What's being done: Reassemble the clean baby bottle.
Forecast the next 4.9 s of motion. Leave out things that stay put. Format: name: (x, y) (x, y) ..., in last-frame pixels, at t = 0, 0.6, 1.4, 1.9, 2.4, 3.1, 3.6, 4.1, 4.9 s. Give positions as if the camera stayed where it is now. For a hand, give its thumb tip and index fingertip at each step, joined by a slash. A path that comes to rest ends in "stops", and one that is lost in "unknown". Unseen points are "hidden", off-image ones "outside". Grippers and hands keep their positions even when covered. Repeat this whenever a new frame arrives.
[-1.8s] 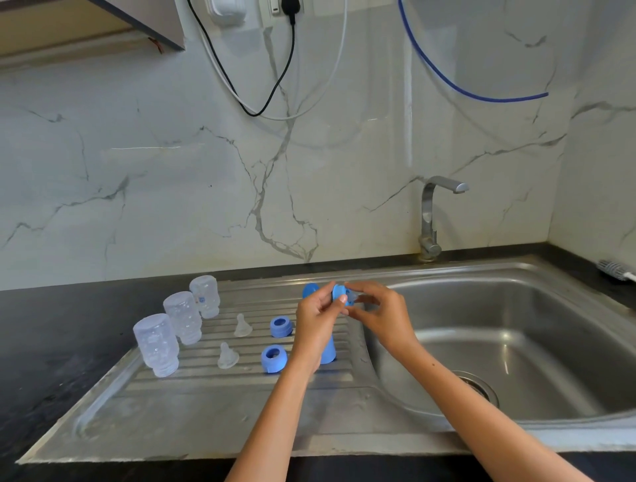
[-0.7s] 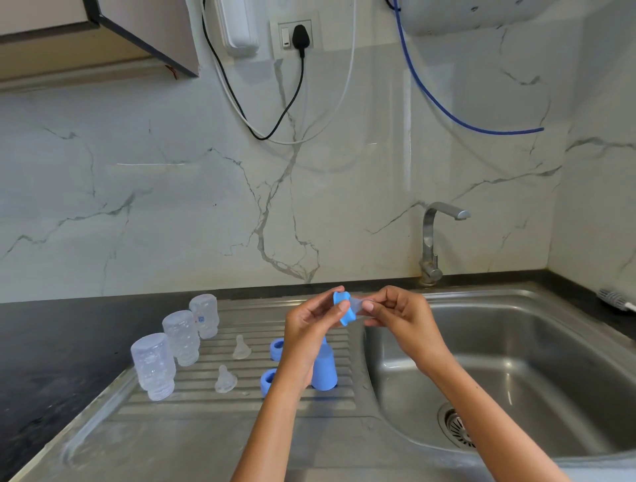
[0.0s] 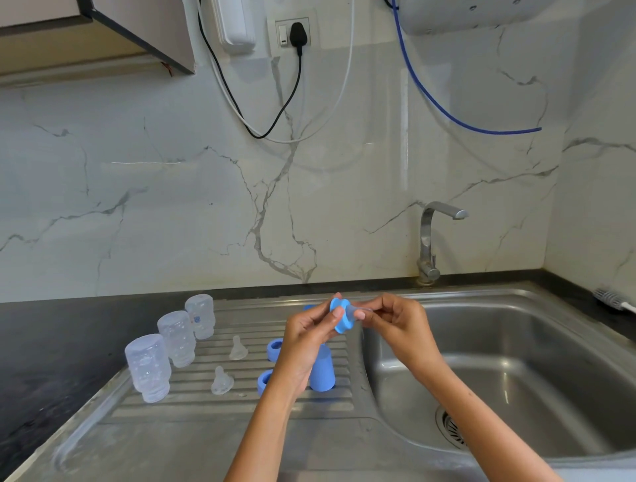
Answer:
bright blue screw ring: (342, 315) (338, 315) (336, 317) (335, 310) (263, 304) (270, 313) (343, 302) (344, 311) (348, 310)
clear silicone nipple: (356, 314) (352, 315) (353, 312) (352, 314) (279, 306) (283, 314) (358, 307) (359, 314) (363, 311)
clear printed baby bottle: (201, 316) (201, 316) (201, 316) (201, 316) (201, 316) (218, 306) (293, 294) (311, 309) (314, 312)
left hand: (342, 311)/(349, 300) (342, 312)/(340, 297) (336, 305)/(348, 305) (316, 294)/(335, 306) (211, 278)/(209, 284) (220, 296)/(215, 286) (288, 279)/(279, 267) (300, 307)/(294, 294) (303, 317)/(296, 296)
right hand: (355, 314)/(356, 312) (350, 321)/(352, 316) (348, 321)/(347, 308) (331, 326)/(340, 307) (255, 310)/(273, 302) (264, 324)/(281, 311) (337, 315)/(343, 292) (341, 326)/(344, 301) (344, 330)/(345, 298)

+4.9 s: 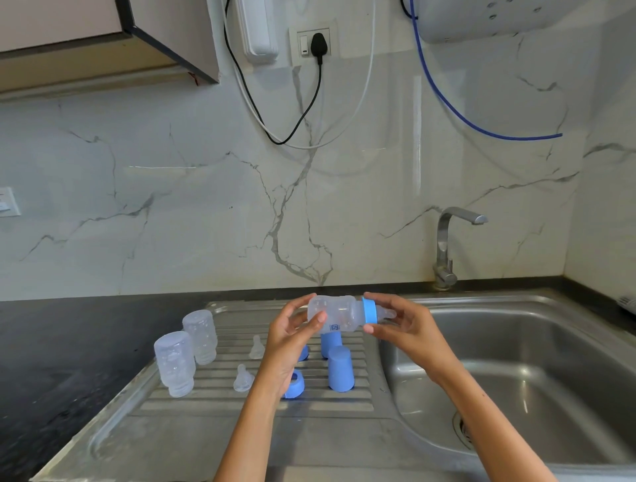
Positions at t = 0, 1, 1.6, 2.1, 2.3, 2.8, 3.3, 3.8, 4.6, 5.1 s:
bright blue screw ring: (370, 311) (372, 324) (372, 318) (368, 311) (376, 310) (371, 294) (354, 295) (352, 296) (354, 301) (355, 295)
clear silicone nipple: (385, 313) hidden (391, 319) (384, 310) (393, 304) (386, 287) (365, 281) (361, 282) (361, 288) (362, 280)
clear printed baby bottle: (336, 313) (340, 319) (339, 317) (335, 315) (344, 318) (342, 313) (343, 327) stops
left hand: (325, 317)/(318, 297) (329, 321)/(325, 301) (330, 318)/(325, 302) (324, 314)/(321, 304) (336, 319)/(329, 312) (344, 328)/(337, 312) (358, 333)/(351, 316) (354, 331)/(352, 322) (359, 337)/(353, 328) (347, 321)/(357, 329)
right hand: (366, 331)/(366, 300) (368, 310)/(364, 319) (367, 315)/(369, 309) (366, 319)/(366, 298) (376, 299)/(375, 309) (374, 298)/(367, 287) (358, 297)/(348, 285) (353, 299)/(342, 286) (350, 304)/(343, 290) (360, 292)/(338, 284)

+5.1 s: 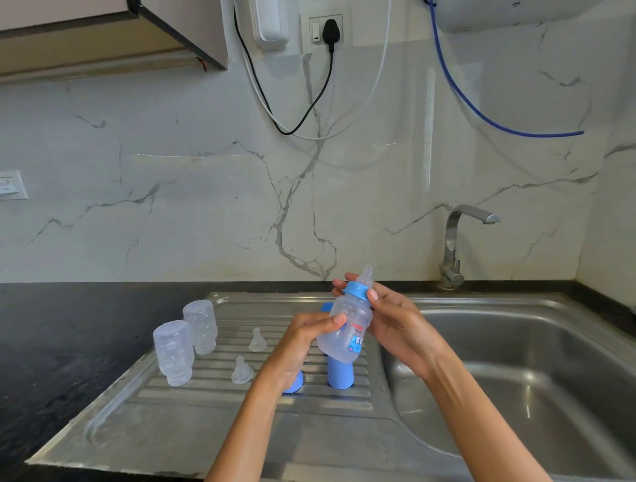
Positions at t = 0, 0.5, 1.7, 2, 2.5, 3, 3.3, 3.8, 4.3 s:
bright blue screw ring: (358, 291) (362, 290) (354, 298) (340, 290) (292, 280) (305, 285) (329, 304) (339, 313) (340, 313)
clear silicone nipple: (366, 276) (369, 276) (361, 282) (347, 277) (293, 267) (310, 274) (340, 295) hidden hidden
clear printed baby bottle: (345, 328) (356, 328) (343, 328) (324, 318) (288, 310) (293, 313) (303, 320) (310, 323) (314, 324)
blue domed bottle cap: (327, 308) (327, 308) (327, 308) (327, 308) (327, 308) (334, 298) (363, 279) (354, 304) (349, 308)
left hand: (349, 318)/(358, 327) (366, 326)/(367, 326) (361, 329)/(354, 320) (340, 314)/(330, 319) (293, 300)/(295, 307) (306, 308)/(301, 308) (321, 331)/(308, 306) (330, 341)/(317, 307) (335, 342)/(321, 305)
right hand: (363, 289)/(341, 279) (367, 291)/(354, 281) (353, 301)/(347, 288) (351, 290)/(345, 284) (359, 304)/(345, 291) (342, 306)/(340, 288) (373, 278)/(374, 266) (365, 302)/(362, 285) (356, 313)/(354, 291)

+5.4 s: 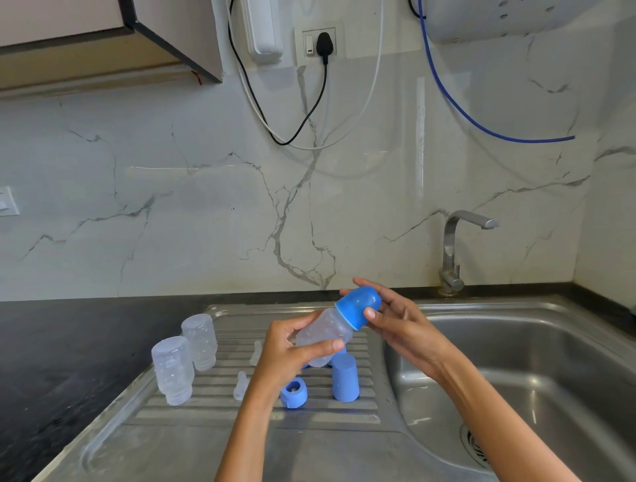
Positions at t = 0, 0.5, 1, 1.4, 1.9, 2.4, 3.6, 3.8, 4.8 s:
clear printed baby bottle: (323, 336) (322, 327) (323, 332) (331, 333) (302, 311) (156, 305) (126, 344) stops
blue domed bottle cap: (360, 305) (357, 300) (355, 299) (365, 301) (291, 266) (131, 265) (119, 314) stops
left hand: (344, 344)/(339, 318) (348, 336)/(335, 310) (351, 336)/(340, 319) (356, 344)/(344, 324) (305, 298)/(308, 303) (162, 298)/(165, 297) (107, 334)/(77, 319) (91, 304)/(79, 293) (262, 347)/(259, 347)
right hand: (360, 310)/(351, 284) (352, 290)/(347, 299) (354, 319)/(353, 283) (360, 319)/(353, 291) (371, 299)/(365, 304) (240, 315)/(233, 318) (242, 326)/(236, 327) (248, 321)/(240, 324) (304, 361)/(288, 343)

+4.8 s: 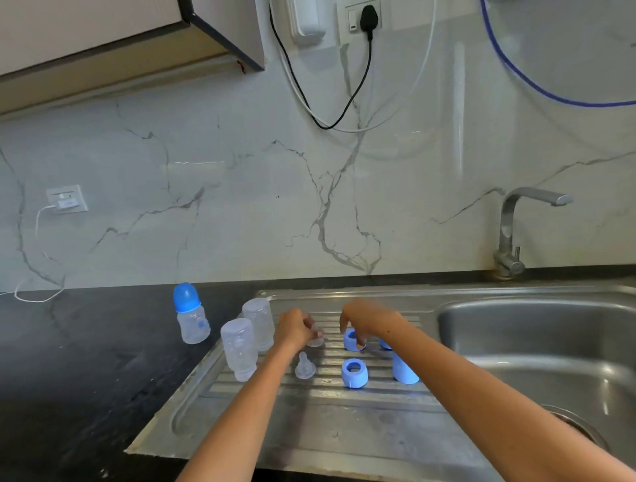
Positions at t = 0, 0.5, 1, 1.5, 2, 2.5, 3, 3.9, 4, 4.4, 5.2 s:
clear silicone nipple: (315, 337) (330, 305) (396, 311) (396, 305) (418, 303) (423, 300) (423, 298) (423, 300) stops
periwinkle blue screw ring: (353, 340) (366, 300) (419, 310) (415, 304) (407, 303) (410, 298) (407, 300) (408, 300) (408, 300) (407, 300) (416, 308)
left hand: (317, 329)/(315, 329) (340, 309)/(330, 304) (411, 323)/(393, 302) (404, 309)/(391, 295) (410, 307)/(408, 292) (421, 310)/(406, 284) (407, 301)/(402, 285) (410, 302)/(402, 286) (408, 302)/(403, 286) (406, 300)/(402, 288) (406, 297)/(421, 297)
right hand: (361, 343)/(342, 326) (365, 311)/(361, 290) (416, 326)/(419, 300) (413, 320)/(417, 293) (408, 319)/(411, 294) (419, 306)/(417, 296) (420, 300)/(417, 294) (417, 304)/(419, 300) (417, 304)/(420, 305) (421, 302)/(419, 301) (424, 300)/(419, 298)

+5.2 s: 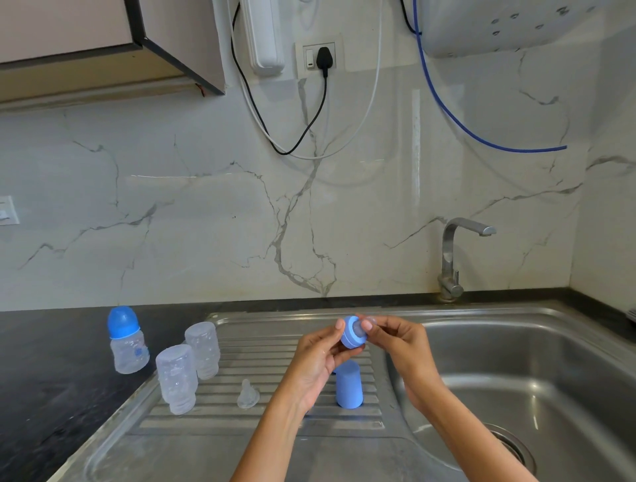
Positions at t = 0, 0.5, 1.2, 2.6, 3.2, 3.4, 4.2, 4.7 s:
clear silicone nipple: (361, 328) (359, 319) (354, 320) (355, 324) (358, 333) (353, 326) (354, 341) (345, 330)
periwinkle blue screw ring: (353, 333) (346, 326) (343, 329) (343, 331) (347, 345) (341, 336) (343, 350) (338, 343)
left hand: (345, 321)/(361, 321) (338, 315)/(353, 313) (333, 311)/(356, 320) (337, 316)/(356, 326) (351, 329)/(361, 342) (339, 317)/(358, 332) (344, 326)/(357, 347) (331, 319)/(355, 336)
right hand: (363, 324)/(358, 322) (358, 333)/(355, 317) (352, 341)/(349, 314) (359, 337)/(351, 319) (353, 336)/(356, 338) (352, 338)/(350, 324) (347, 345)/(344, 338) (354, 347)/(348, 326)

